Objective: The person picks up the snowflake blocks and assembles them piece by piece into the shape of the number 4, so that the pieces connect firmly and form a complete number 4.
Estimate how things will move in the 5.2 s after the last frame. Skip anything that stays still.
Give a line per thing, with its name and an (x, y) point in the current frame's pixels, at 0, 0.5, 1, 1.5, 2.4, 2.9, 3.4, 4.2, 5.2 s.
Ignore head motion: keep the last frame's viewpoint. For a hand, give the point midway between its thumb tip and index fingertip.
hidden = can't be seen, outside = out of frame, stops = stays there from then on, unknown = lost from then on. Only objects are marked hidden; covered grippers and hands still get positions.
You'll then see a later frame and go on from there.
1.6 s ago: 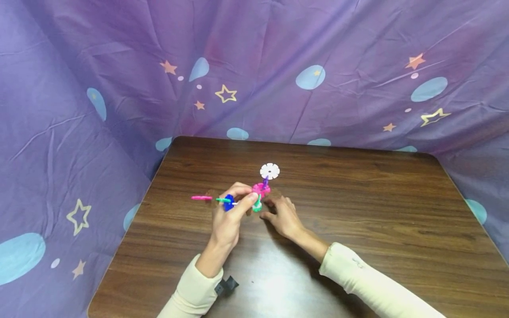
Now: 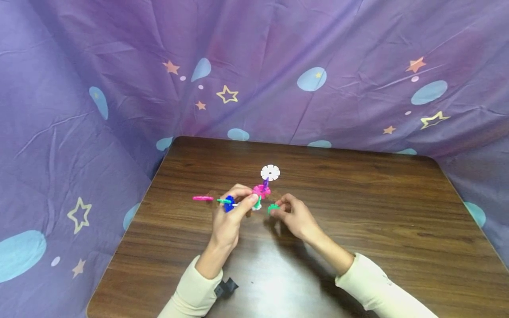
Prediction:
multicolored snowflake block assembly: (257, 199) (258, 199) (258, 199) (260, 199) (259, 199) (261, 196) (265, 190) (268, 188) (271, 186)
dark green snowflake block: (274, 208) (285, 199) (290, 197) (293, 198) (287, 200) (288, 199) (283, 204) stops
left hand: (263, 195) (265, 195) (264, 194) (266, 195) (266, 195) (268, 190) (276, 183) (282, 168) (250, 142)
right hand: (280, 207) (290, 196) (296, 193) (301, 195) (296, 198) (295, 199) (287, 206) stops

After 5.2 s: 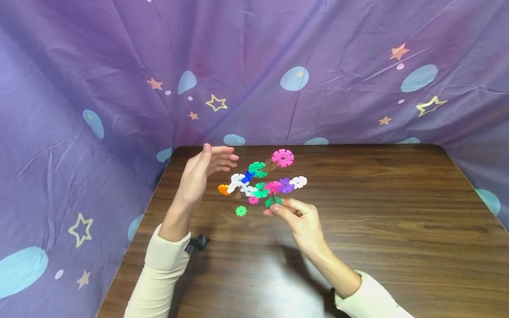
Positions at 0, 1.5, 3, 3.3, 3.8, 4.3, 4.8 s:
multicolored snowflake block assembly: (259, 188) (254, 177) (245, 181) (248, 182) (250, 184) stops
dark green snowflake block: (274, 203) (265, 191) (258, 192) (260, 194) (261, 196) (259, 198) (257, 199)
pink snowflake block: (254, 200) (254, 200) (254, 200) (254, 200) (253, 202) (262, 210) (272, 205)
left hand: (233, 148) (267, 178) (257, 181) (259, 181) (260, 184) stops
right hand: (277, 205) (276, 196) (269, 206) (266, 204) (263, 197) (275, 207) (284, 200)

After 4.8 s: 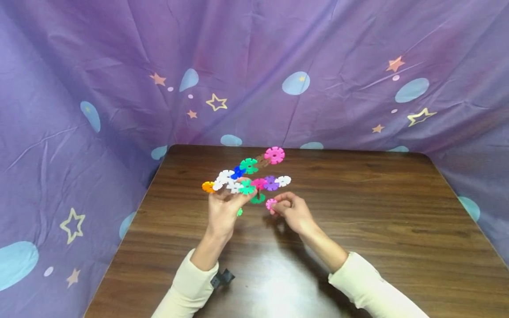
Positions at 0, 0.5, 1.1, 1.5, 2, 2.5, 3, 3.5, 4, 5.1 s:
pink snowflake block: (271, 205) (283, 189) (282, 170) (272, 173) (264, 176) (254, 180) (249, 179) (240, 178) (237, 176) (258, 175)
right hand: (280, 201) (290, 182) (293, 166) (286, 171) (286, 175) (280, 176) (276, 176) (272, 179) (271, 177) (281, 182)

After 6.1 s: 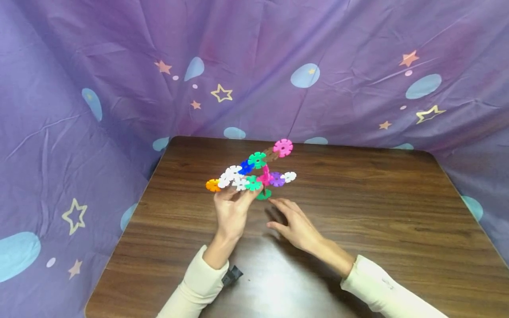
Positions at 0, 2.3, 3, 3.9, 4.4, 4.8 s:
multicolored snowflake block assembly: (253, 181) (257, 185) (258, 186) (258, 188) stops
dark green snowflake block: (263, 194) (267, 198) (269, 200) stops
pink snowflake block: (266, 171) (270, 175) (271, 176) (271, 177) stops
light green snowflake block: hidden hidden (269, 214) (293, 175) (294, 166) (286, 167)
left hand: (264, 183) (267, 187) (270, 186) (271, 188) stops
right hand: (275, 210) (255, 199) (276, 213) (299, 172) (302, 158) (294, 158)

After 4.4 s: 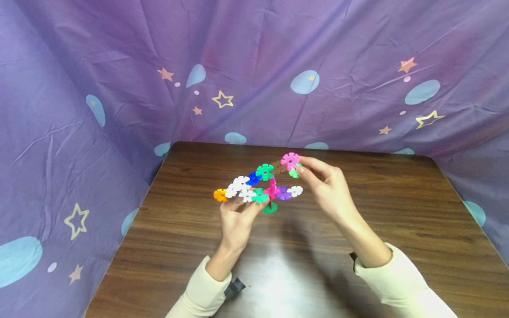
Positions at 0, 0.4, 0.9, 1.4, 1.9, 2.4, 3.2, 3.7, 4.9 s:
multicolored snowflake block assembly: (259, 193) (261, 194) (261, 194) (260, 194) (259, 195) (257, 191) (261, 195) (262, 196) (269, 205)
dark green snowflake block: (270, 208) (271, 209) (271, 209) (270, 210) (269, 213) (267, 209) (272, 212) (272, 211) (278, 228)
pink snowflake block: (273, 184) (275, 184) (276, 185) (275, 186) (272, 189) (271, 185) (275, 187) (276, 188) (283, 197)
light green snowflake block: (294, 171) (286, 172) (279, 166) (275, 170) (271, 174) (273, 171) (277, 176) (277, 177) (284, 185)
left hand: (272, 195) (273, 195) (274, 194) (272, 193) (272, 197) (270, 191) (274, 196) (274, 196) (282, 211)
right hand: (302, 164) (294, 163) (290, 167) (287, 171) (284, 175) (284, 170) (293, 162) (292, 158) (305, 170)

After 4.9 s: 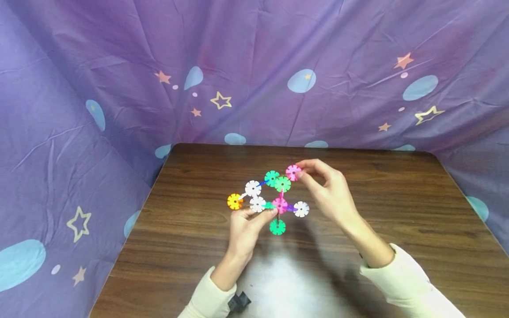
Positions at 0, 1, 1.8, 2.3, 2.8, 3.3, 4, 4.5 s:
multicolored snowflake block assembly: (268, 204) (270, 208) (269, 210) (269, 211) stops
pink snowflake block: (282, 196) (282, 202) (280, 204) (281, 204) (280, 206) stops
light green snowflake block: (282, 184) (284, 190) (282, 193) (282, 194) (282, 195) (281, 196) (280, 199) (280, 201)
right hand: (303, 169) (303, 177) (301, 182) (300, 183) (300, 185) (299, 187) (297, 188) (296, 191)

